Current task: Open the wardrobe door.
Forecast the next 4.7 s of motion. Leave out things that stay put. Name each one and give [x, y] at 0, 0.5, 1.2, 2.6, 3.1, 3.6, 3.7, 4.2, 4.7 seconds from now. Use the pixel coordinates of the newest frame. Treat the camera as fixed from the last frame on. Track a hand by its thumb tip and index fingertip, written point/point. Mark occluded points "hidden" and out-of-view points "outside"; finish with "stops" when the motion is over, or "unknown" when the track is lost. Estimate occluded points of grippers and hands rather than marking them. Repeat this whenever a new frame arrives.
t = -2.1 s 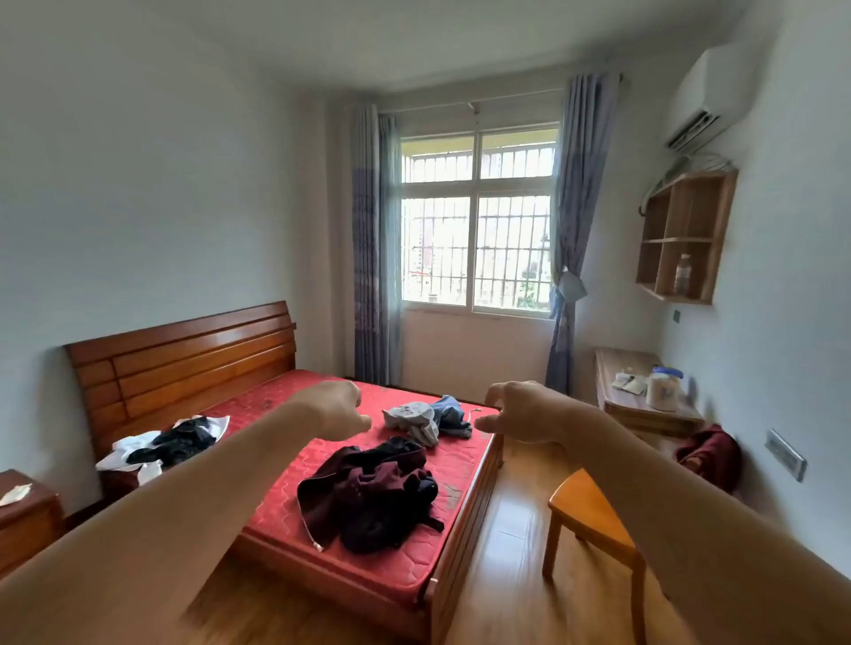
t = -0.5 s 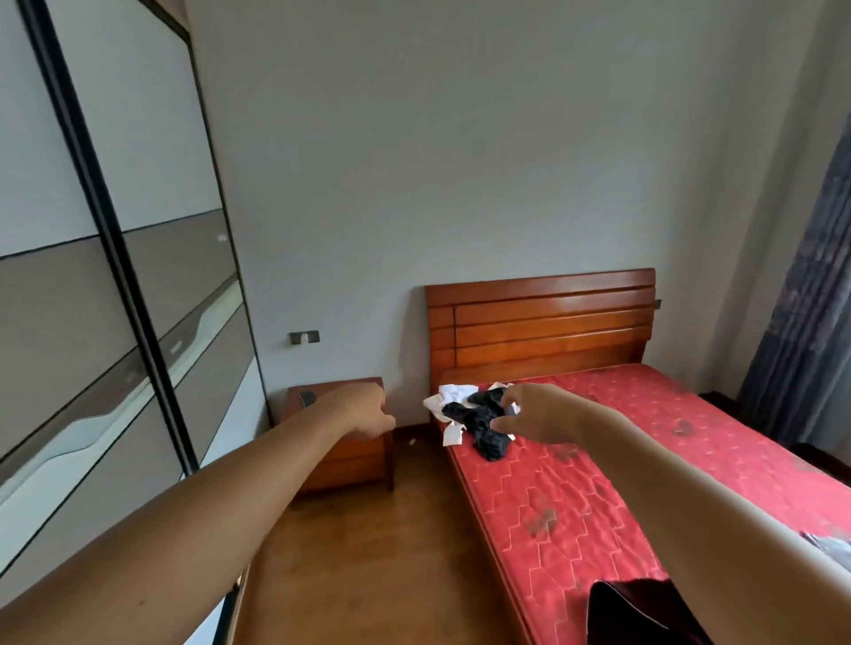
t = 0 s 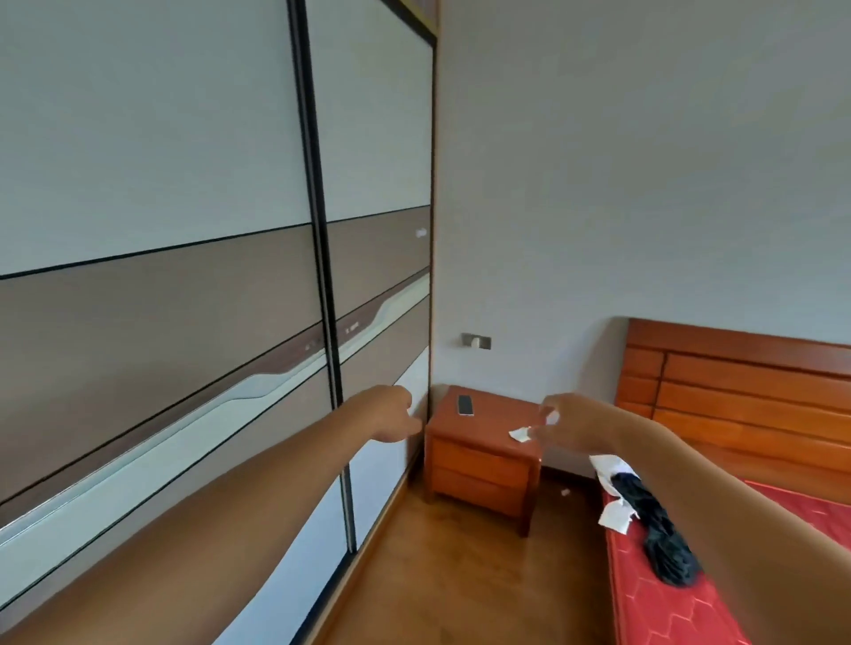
white and brown sliding wardrobe door: [160, 313] [160, 313] [160, 313] [213, 218] [220, 202] [236, 185] [249, 185] [290, 192] [316, 195]
left hand: [419, 420]/[406, 402] [290, 367]/[275, 363] [171, 367]/[135, 371] outside [67, 311]/outside [165, 295]/[111, 232] [179, 289]/[127, 232] [247, 268]/[215, 224] [306, 255]/[288, 216]
right hand: [526, 431]/[537, 418] [362, 360]/[365, 349] [258, 331]/[259, 330] [121, 283]/[95, 199] [80, 216]/[40, 171] [48, 150]/[39, 127] [80, 152]/[78, 136] [199, 158]/[194, 143] [278, 166]/[267, 130]

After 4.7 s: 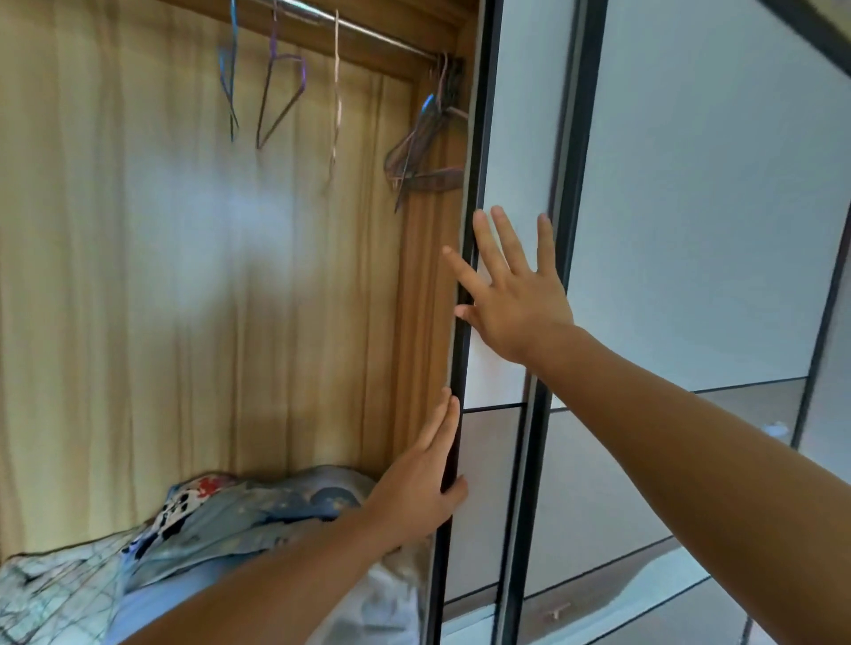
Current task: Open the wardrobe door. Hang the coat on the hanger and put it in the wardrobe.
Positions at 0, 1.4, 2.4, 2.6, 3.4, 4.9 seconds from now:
left hand: [468, 473]/[453, 391] [187, 527]/[173, 521] unknown
right hand: [456, 300]/[454, 240] [301, 435]/[316, 412] unknown

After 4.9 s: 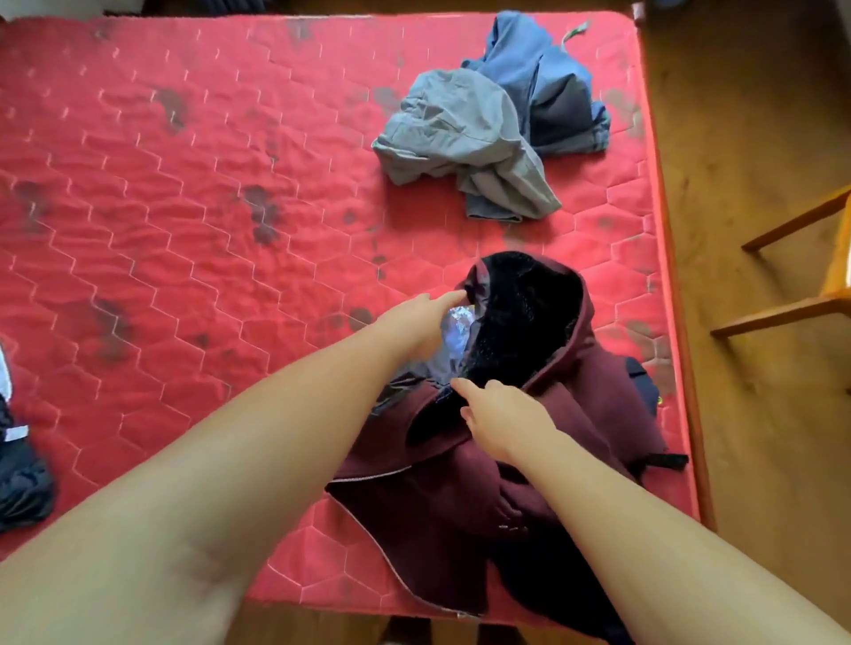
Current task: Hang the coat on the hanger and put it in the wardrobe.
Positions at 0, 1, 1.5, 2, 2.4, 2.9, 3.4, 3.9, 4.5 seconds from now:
maroon coat with black lining: [505, 439] [496, 418] [508, 429] hidden hidden hidden hidden hidden hidden
left hand: [421, 327]/[463, 289] [433, 269]/[431, 253] outside unknown
right hand: [464, 404]/[456, 379] [544, 332]/[528, 308] outside unknown

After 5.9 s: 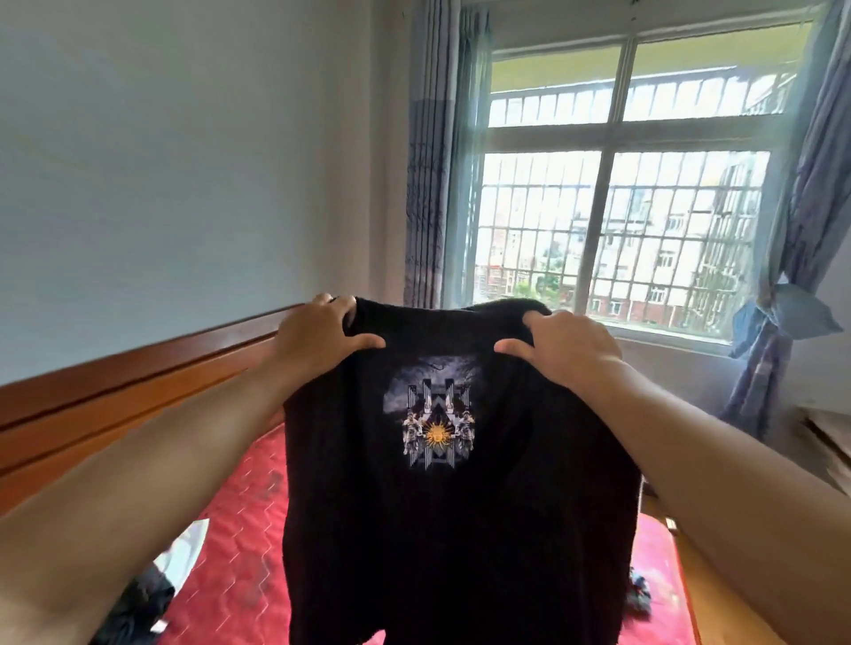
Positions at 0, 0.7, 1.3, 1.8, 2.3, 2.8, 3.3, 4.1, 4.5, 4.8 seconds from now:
maroon coat with black lining: [455, 485] outside hidden hidden hidden hidden hidden hidden hidden hidden
left hand: [385, 342]/[344, 329] outside unknown
right hand: [494, 342]/[533, 324] [4, 494]/[92, 437] unknown

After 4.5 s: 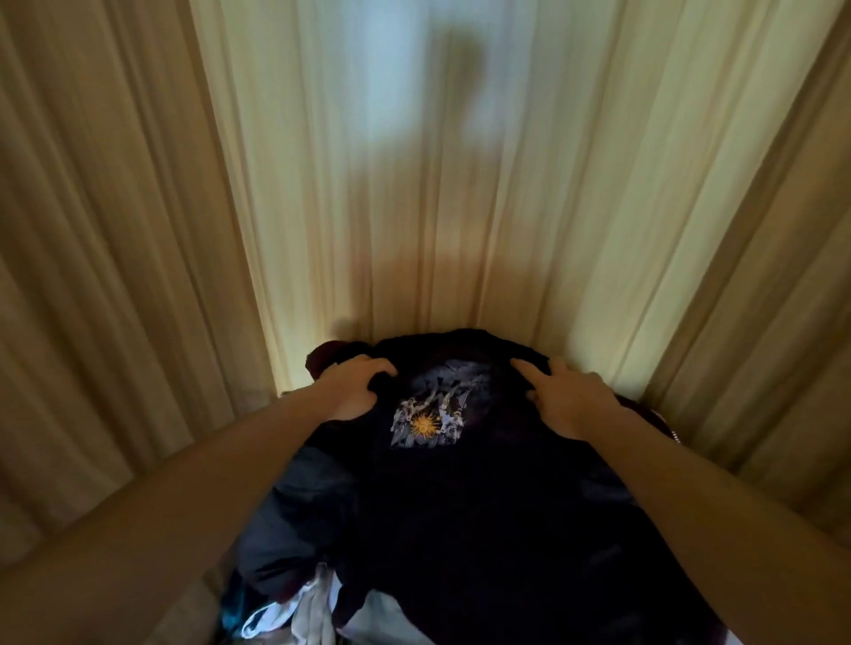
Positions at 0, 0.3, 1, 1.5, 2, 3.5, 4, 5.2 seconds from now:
maroon coat with black lining: [465, 492] [397, 334] [397, 334] [397, 334] [397, 334] [560, 477] [527, 489] [471, 461]
blue wire hanger: hidden hidden hidden hidden hidden [454, 316] [454, 341] [453, 307]
left hand: [370, 394]/[396, 374] [389, 299]/[398, 281] outside outside outside [485, 254]/[488, 260] [485, 294]/[484, 315] [383, 270]/[371, 283]
right hand: [525, 390]/[514, 353] [530, 301]/[532, 279] outside unknown

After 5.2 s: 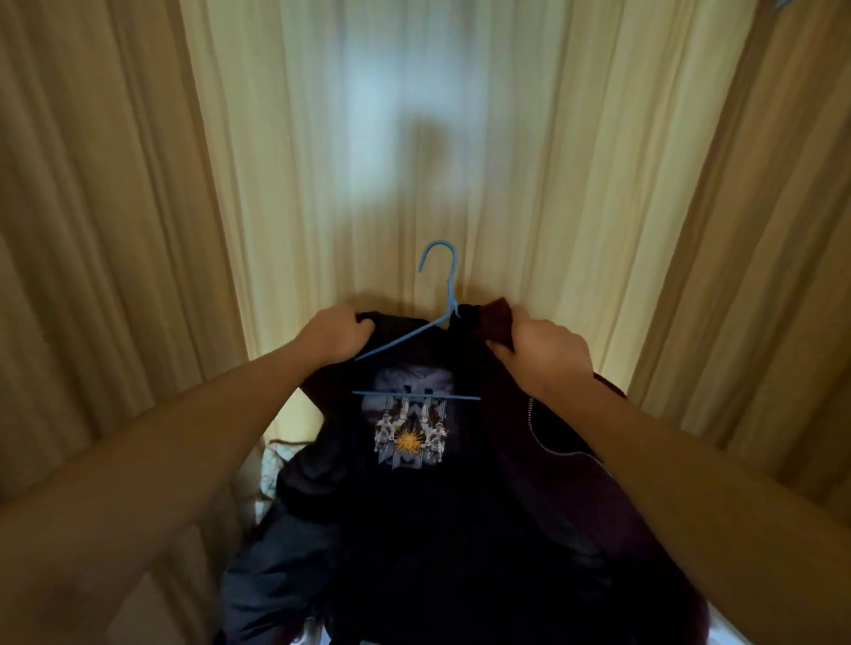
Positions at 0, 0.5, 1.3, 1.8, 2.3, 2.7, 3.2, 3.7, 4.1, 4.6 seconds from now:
maroon coat with black lining: [452, 492] [384, 453] [289, 285] [192, 198] [136, 90] [132, 68] [121, 44] [51, 67] [57, 45] outside
blue wire hanger: [432, 352] [364, 277] outside outside outside outside outside outside stops
left hand: [369, 321]/[358, 333] [355, 191]/[350, 215] [162, 33]/[129, 32] outside outside outside outside outside outside outside
right hand: [492, 338]/[514, 316] [431, 249]/[470, 230] outside [256, 21]/[291, 71] outside outside outside outside outside outside

